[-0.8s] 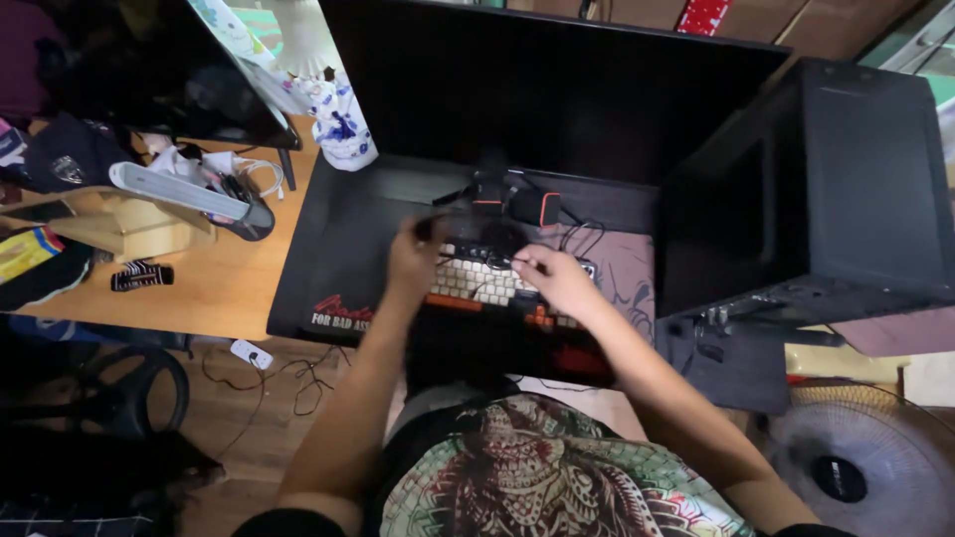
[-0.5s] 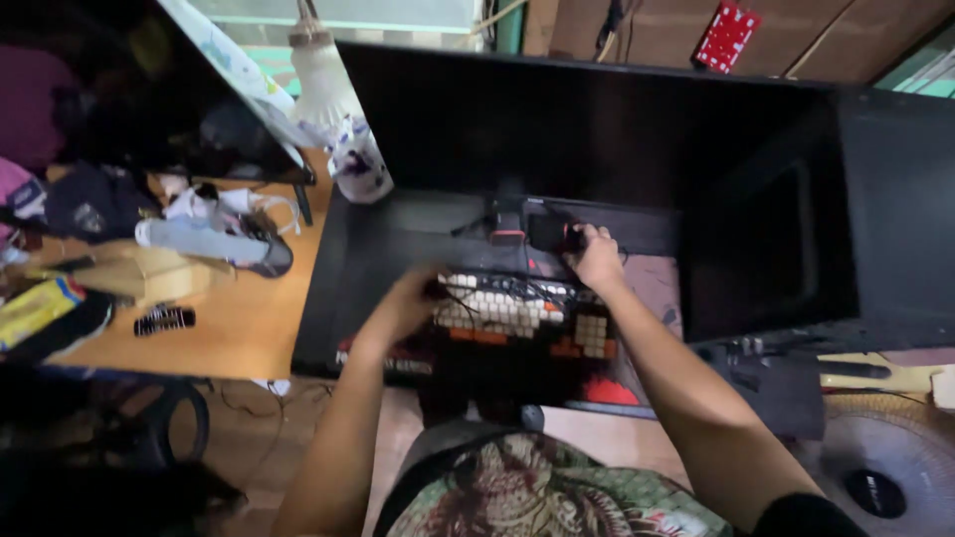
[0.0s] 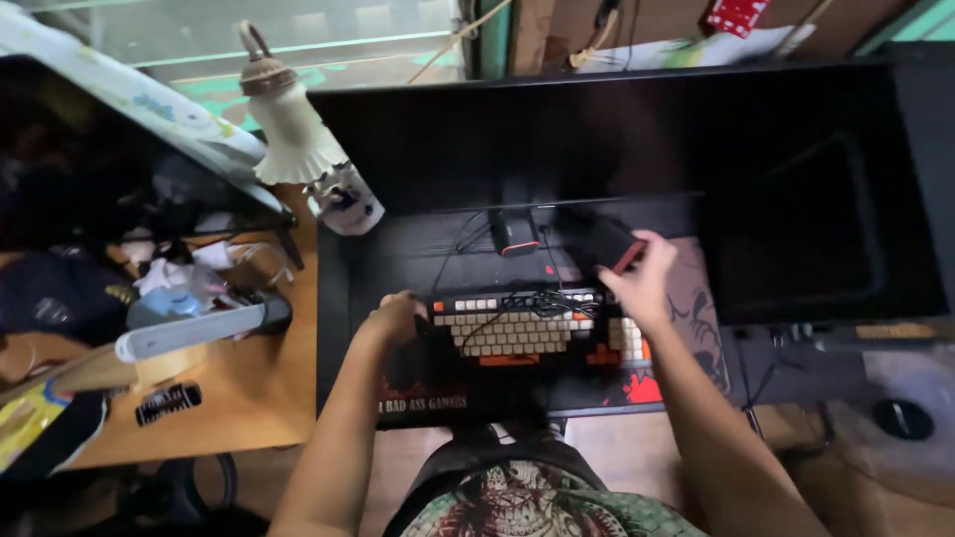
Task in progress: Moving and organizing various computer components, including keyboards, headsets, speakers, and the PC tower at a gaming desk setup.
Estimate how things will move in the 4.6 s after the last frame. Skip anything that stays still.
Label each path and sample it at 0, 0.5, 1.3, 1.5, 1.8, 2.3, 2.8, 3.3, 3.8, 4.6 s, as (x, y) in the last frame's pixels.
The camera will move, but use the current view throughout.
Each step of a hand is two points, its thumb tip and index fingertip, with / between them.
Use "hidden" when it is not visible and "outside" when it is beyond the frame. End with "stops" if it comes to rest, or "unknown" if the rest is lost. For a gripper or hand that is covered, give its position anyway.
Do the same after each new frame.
small black speaker with red trim: (612, 245) (756, 309) (700, 263) (646, 266) (646, 271) (609, 271) (610, 273) (623, 239) (616, 253) (412, 13)
small black speaker with red trim: (515, 231) (515, 231) (515, 231) (515, 231) (515, 231) (515, 231) (515, 231) (514, 218) (481, 199) (81, 281)
tangled black cable: (530, 306) (530, 309) (513, 309) (523, 296) (543, 297) (559, 303) (554, 283) (529, 285) (529, 285) (503, 289)
left hand: (412, 327)/(430, 319) (466, 310)/(477, 305) (459, 290)/(453, 273) (472, 279)/(471, 271) (505, 281)/(495, 271) (542, 310)/(542, 307) (567, 310)/(569, 304) (505, 250)/(492, 219) (499, 223)/(462, 202) (89, 302)/(73, 237)
right hand: (603, 269)/(637, 232) (737, 346)/(791, 291) (678, 290)/(735, 242) (652, 295)/(684, 257) (646, 295)/(677, 261) (611, 301)/(636, 252) (609, 302)/(629, 275) (625, 254)/(645, 230) (621, 271)/(632, 234) (429, 54)/outside

